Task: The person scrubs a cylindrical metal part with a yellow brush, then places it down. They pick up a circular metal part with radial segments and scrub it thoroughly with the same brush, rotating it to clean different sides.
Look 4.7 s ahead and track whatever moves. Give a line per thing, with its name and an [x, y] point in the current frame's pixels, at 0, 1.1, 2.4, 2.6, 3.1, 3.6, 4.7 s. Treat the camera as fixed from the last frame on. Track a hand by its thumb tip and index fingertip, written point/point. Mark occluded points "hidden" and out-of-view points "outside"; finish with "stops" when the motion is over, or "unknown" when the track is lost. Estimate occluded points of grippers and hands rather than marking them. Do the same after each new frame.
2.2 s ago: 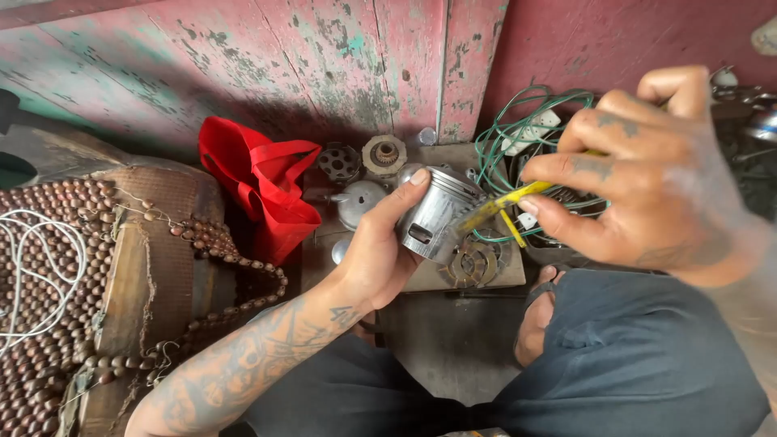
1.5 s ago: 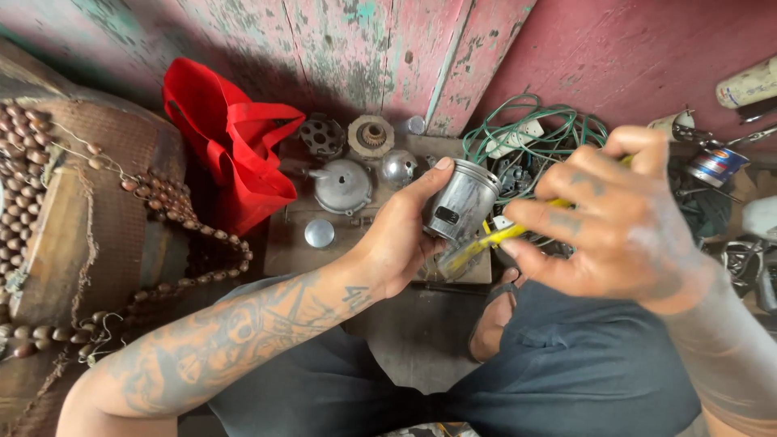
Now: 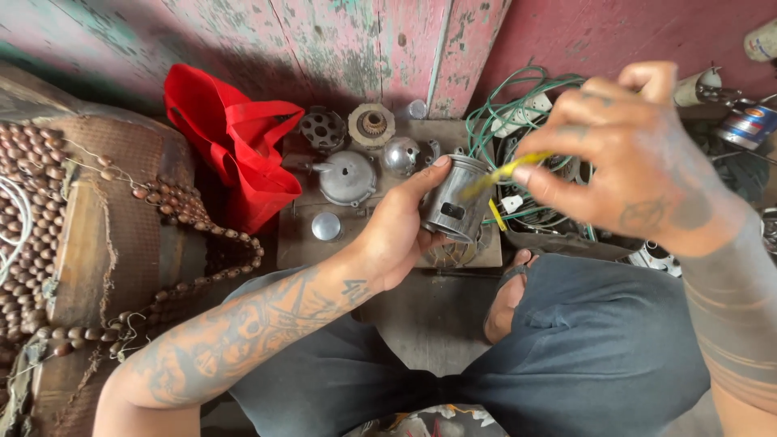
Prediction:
cylindrical metal piston: [459, 198] [445, 193] [441, 197] [437, 197] [436, 192] [437, 199] [437, 201]
yellow-handled brush: [507, 171] [482, 197] [479, 207] [485, 177] [479, 182] [470, 189] [467, 188]
left hand: [445, 160]/[470, 175] [428, 157]/[451, 178] [425, 161]/[444, 177] [423, 162]/[451, 178] [422, 157]/[457, 176] [423, 165]/[456, 182] [422, 168]/[445, 180]
right hand: [516, 167]/[523, 162] [490, 201]/[492, 190] [480, 210]/[484, 200] [493, 176]/[499, 164] [489, 177]/[492, 179] [480, 184]/[485, 187] [468, 192]/[474, 183]

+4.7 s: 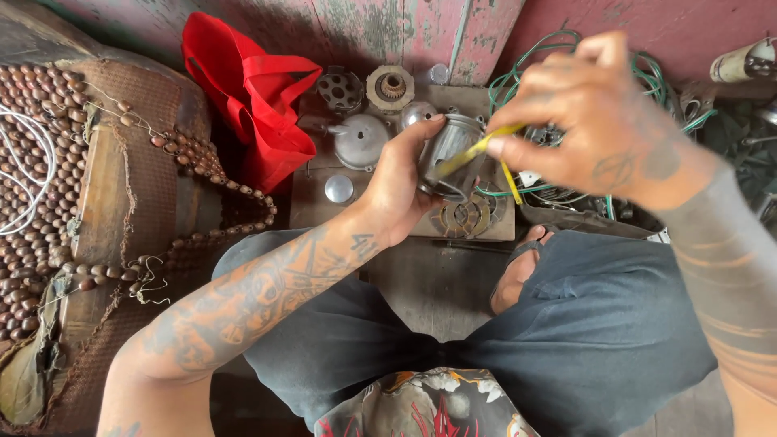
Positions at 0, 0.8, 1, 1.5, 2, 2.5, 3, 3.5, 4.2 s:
cylindrical metal piston: [452, 158] [435, 142] [440, 146] [458, 159] [456, 172] [462, 170] [460, 185] [450, 175] [445, 169]
yellow-handled brush: [484, 143] [473, 145] [498, 116] [520, 115] [504, 123] [503, 134] [494, 159] [490, 167] [493, 143]
left hand: [439, 121]/[462, 136] [417, 115]/[453, 126] [418, 116]/[458, 135] [434, 137]/[471, 146] [433, 146]/[477, 155] [444, 142]/[480, 161] [445, 157]/[480, 170] [440, 145]/[460, 163] [437, 138]/[457, 156]
right hand: [485, 148]/[492, 139] [479, 147]/[476, 144] [507, 115]/[510, 112] [521, 117]/[518, 110] [512, 124]/[511, 117] [509, 135]/[510, 132] [487, 173]/[491, 163] [493, 169]/[505, 168] [499, 147]/[509, 144]

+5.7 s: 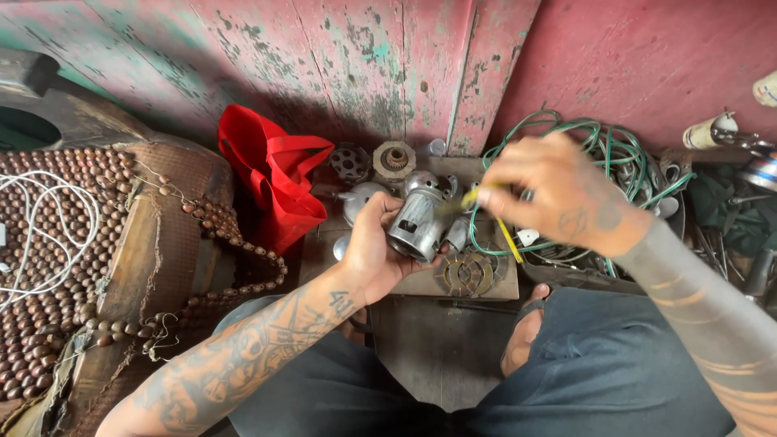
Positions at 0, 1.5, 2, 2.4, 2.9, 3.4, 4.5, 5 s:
cylindrical metal piston: [420, 223] [404, 224] [412, 232] [414, 238] [431, 255] [449, 260] [445, 255] [458, 260]
yellow-handled brush: [474, 197] [467, 207] [472, 213] [512, 173] [507, 202] [527, 172] [515, 230] [540, 201]
left hand: [406, 197]/[429, 213] [407, 197]/[424, 187] [409, 204]/[421, 201] [408, 206]/[433, 203] [421, 222]/[454, 229] [453, 259]/[459, 243] [448, 265]/[458, 237] [463, 292]/[464, 231]
right hand: [482, 199]/[490, 203] [468, 210]/[490, 213] [482, 210]/[492, 225] [519, 180]/[546, 186] [494, 215]/[507, 214] [503, 182]/[556, 180] [478, 261]/[517, 222] [517, 221]/[557, 189]

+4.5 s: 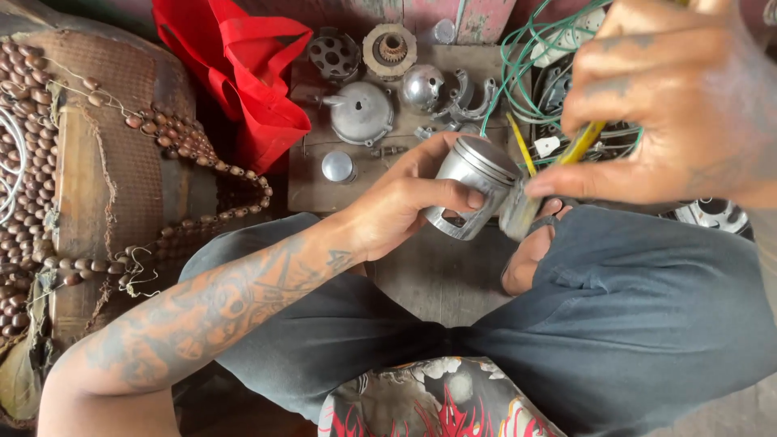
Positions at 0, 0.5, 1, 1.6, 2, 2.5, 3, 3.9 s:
cylindrical metal piston: [471, 188] [488, 194] [484, 196] [486, 207] [483, 207] [483, 207] [476, 199] [486, 181]
yellow-handled brush: [573, 153] [611, 109] [578, 118] [574, 121] [565, 142] [564, 120] [524, 199] [576, 149]
left hand: [476, 202]/[488, 162] [494, 236]/[497, 153] [487, 240]/[497, 162] [481, 246]/[501, 170] [480, 247]/[499, 173] [482, 246]/[496, 173] [479, 238]/[497, 168] [457, 193]/[493, 153]
right hand: [517, 197]/[574, 142] [573, 139]/[638, 89] [538, 146]/[594, 105] [522, 149]/[588, 112] [507, 192]/[569, 133] [513, 147]/[574, 99] [477, 243]/[536, 179] [519, 180]/[594, 119]

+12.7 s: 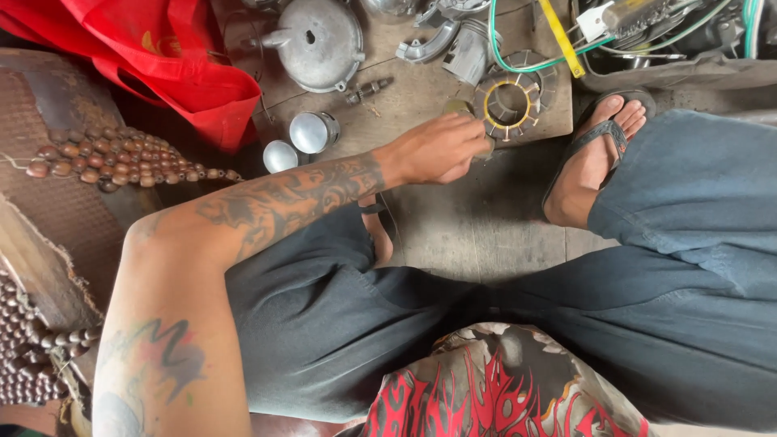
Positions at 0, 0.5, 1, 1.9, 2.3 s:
segmented clutch plate ring: [467, 131] [478, 107] [296, 227] [456, 327] [350, 263]
left hand: [467, 156]/[480, 149] [438, 93]/[441, 88] [252, 308]/[225, 232] [362, 256]/[424, 245] [248, 264]/[255, 193]

